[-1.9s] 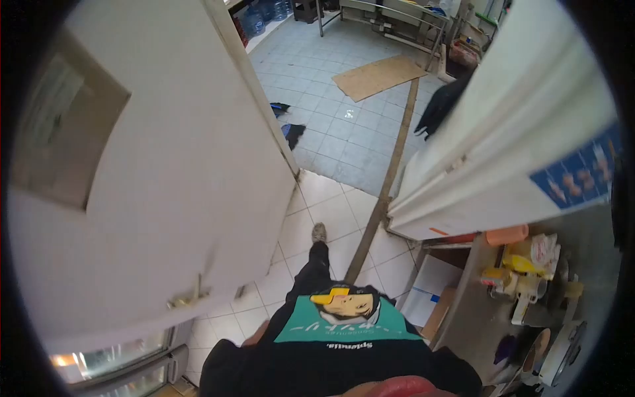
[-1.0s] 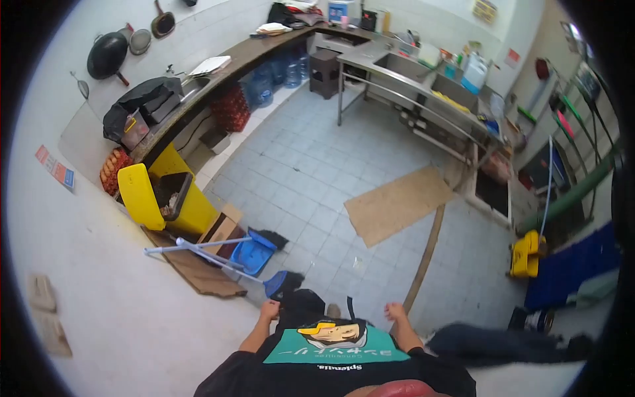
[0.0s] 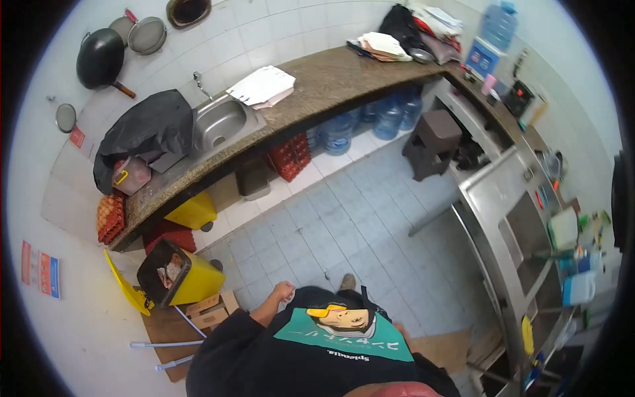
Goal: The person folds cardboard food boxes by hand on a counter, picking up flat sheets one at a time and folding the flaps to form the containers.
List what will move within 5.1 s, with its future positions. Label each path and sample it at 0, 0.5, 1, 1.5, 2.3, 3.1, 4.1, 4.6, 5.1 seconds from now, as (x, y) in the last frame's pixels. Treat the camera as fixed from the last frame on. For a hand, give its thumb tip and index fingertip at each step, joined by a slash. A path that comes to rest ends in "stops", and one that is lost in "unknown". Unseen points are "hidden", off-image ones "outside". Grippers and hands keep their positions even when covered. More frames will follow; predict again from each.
printed cardboard food box: (383, 44) (383, 44) (383, 44) (384, 41) (381, 16) (390, 48) (347, 13) (364, 29) (368, 35)
left hand: (295, 284)/(293, 286) (313, 231)/(311, 236) (349, 92)/(347, 96) (378, 73)/(374, 76) (385, 24)/(378, 16) (384, 56)/(387, 61) (362, 28)/(357, 27) (358, 38)/(353, 28) (362, 38)/(350, 35)
right hand: (389, 318)/(388, 325) (386, 150)/(386, 153) (381, 52)/(383, 48) (384, 51)/(385, 52) (394, 29)/(392, 27) (387, 44)/(389, 49) (372, 21)/(363, 20) (366, 32)/(362, 32) (360, 41)/(357, 43)

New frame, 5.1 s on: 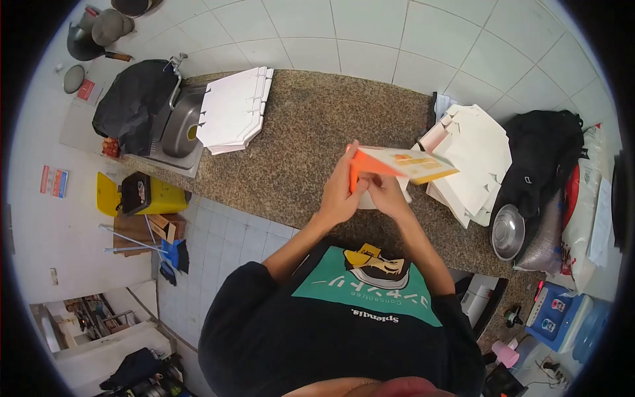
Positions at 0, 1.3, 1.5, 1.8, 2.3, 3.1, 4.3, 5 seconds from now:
printed cardboard food box: (392, 169) (370, 214) (367, 215) (374, 223) (357, 228) (386, 180) (343, 169) (354, 219)
left hand: (360, 171)/(347, 141) (351, 233)/(357, 232) (359, 232)/(366, 232) (365, 233)/(368, 240) (359, 239)/(360, 243) (370, 193)/(371, 170) (282, 149)/(310, 152) (330, 213)/(329, 187)
right hand: (363, 166)/(362, 159) (389, 228)/(395, 210) (398, 215)/(399, 204) (376, 216)/(378, 210) (370, 234)/(371, 230) (371, 195)/(379, 193) (385, 212)/(372, 209) (391, 202)/(386, 180)

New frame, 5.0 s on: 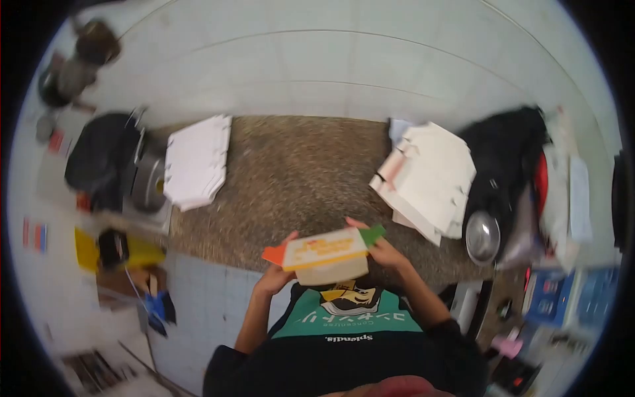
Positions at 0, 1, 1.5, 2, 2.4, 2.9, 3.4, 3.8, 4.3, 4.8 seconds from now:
printed cardboard food box: (325, 258) (311, 152) stops
printed cardboard food box: (425, 181) (414, 192) (422, 177) (357, 280) (353, 286) (358, 286) (378, 247) (431, 233) (412, 211) (394, 219)
left hand: (301, 258)/(297, 232) (326, 235)/(323, 234) (381, 233)/(384, 207) (352, 285)/(353, 287) (356, 280)/(354, 285) (348, 277)/(354, 267) (319, 250)/(311, 242) (379, 233)/(377, 206) (363, 220)/(366, 192) (359, 223)/(347, 192)
right hand: (357, 238)/(350, 217) (429, 191)/(430, 198) (443, 213)/(442, 211) (372, 280)/(374, 268) (360, 273)/(367, 273) (360, 275)/(375, 272) (403, 256)/(400, 255) (396, 246)/(402, 220) (391, 220)/(401, 203) (360, 217)/(365, 204)

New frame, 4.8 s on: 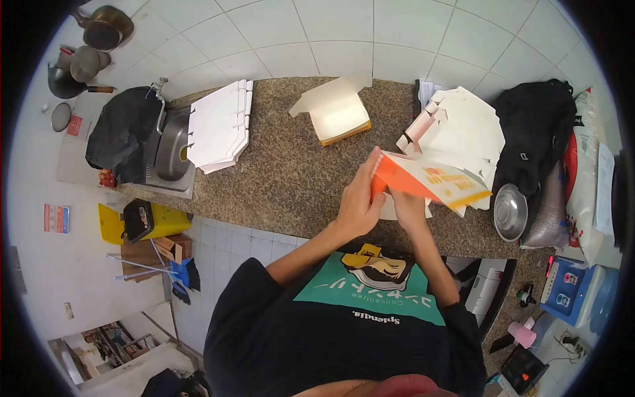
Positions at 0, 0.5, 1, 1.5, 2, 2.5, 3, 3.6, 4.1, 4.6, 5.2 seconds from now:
printed cardboard food box: (422, 181) (384, 185) (390, 227) (377, 220) (364, 238) (373, 189) (389, 198) (383, 189) (380, 191) (357, 206) (342, 96)
left hand: (384, 181)/(372, 147) (340, 178)/(359, 190) (376, 253)/(380, 242) (369, 240)/(376, 241) (369, 242)/(370, 247) (374, 222)/(369, 216) (379, 194)/(366, 160) (365, 189)/(352, 159) (340, 178)/(340, 157) (330, 194)/(330, 179) (329, 167)/(341, 179)
right hand: (386, 176)/(391, 164) (423, 232)/(420, 224) (398, 252)/(393, 243) (394, 228)/(390, 214) (377, 229)/(378, 226) (378, 238)/(384, 196) (391, 186)/(385, 184) (383, 185)/(386, 185) (372, 195)/(375, 192) (404, 200)/(399, 187) (426, 180)/(432, 168)

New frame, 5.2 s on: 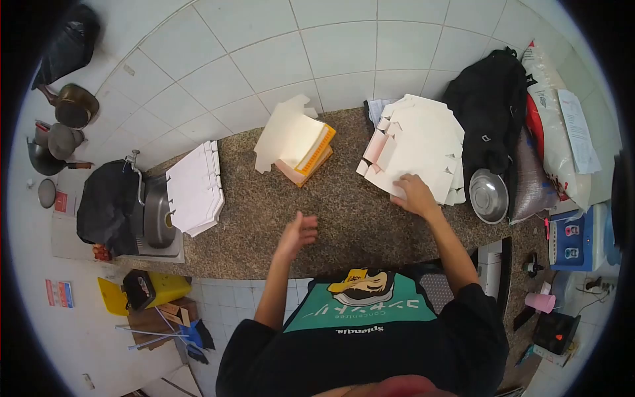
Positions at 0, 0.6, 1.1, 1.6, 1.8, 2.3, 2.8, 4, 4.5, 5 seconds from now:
printed cardboard food box: (412, 149) (417, 152) (410, 159) (414, 152) (392, 243) (372, 272) (373, 269) (396, 203) (368, 201) (357, 242)
left hand: (299, 208)/(314, 216) (341, 224)/(347, 225) (393, 225)/(394, 205) (399, 199)/(412, 175) (374, 241)/(373, 241) (366, 263)/(371, 272) (347, 273)/(353, 258) (349, 215)/(341, 188) (317, 203)/(338, 207) (334, 261)/(350, 250)
right hand: (394, 195)/(397, 181) (434, 151)/(442, 159) (440, 152)/(437, 148) (451, 215)/(443, 206) (420, 247)/(428, 242) (382, 259)/(388, 255) (375, 259)/(391, 255) (367, 215)/(367, 201) (409, 270)/(392, 252) (388, 253)/(382, 245)

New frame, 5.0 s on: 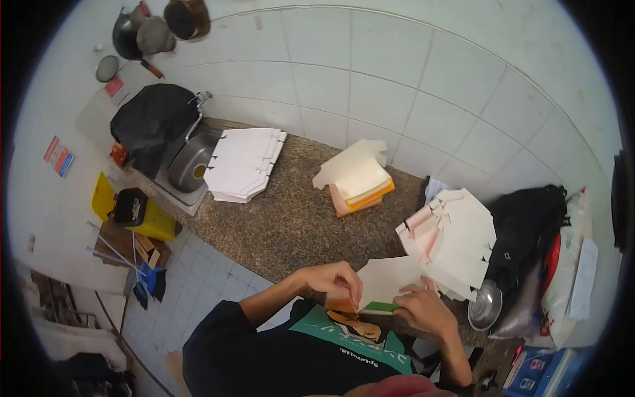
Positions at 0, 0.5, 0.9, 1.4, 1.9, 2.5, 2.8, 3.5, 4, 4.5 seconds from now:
printed cardboard food box: (379, 288) (357, 286) (364, 296) (364, 277) (377, 266) (375, 263) (376, 263) (366, 262) (345, 219) (345, 219)
printed cardboard food box: (453, 240) (453, 240) (453, 240) (453, 240) (453, 240) (453, 240) (453, 240) (453, 240) (453, 240) (443, 248)
left hand: (351, 294)/(366, 292) (350, 299)/(353, 304) (359, 308)/(357, 314) (350, 289)/(350, 290) (364, 272)/(365, 243) (371, 252)/(371, 230) (371, 259)/(370, 232) (336, 253)/(340, 239) (306, 227)/(305, 226) (385, 286)/(388, 257)
right hand: (395, 309)/(394, 300) (391, 296)/(391, 286) (372, 295)/(375, 292) (374, 284)/(375, 284) (381, 273)/(377, 279) (393, 246)/(398, 245) (379, 259)/(383, 258) (412, 278)/(414, 266) (422, 263)/(434, 247) (447, 281)/(446, 277)

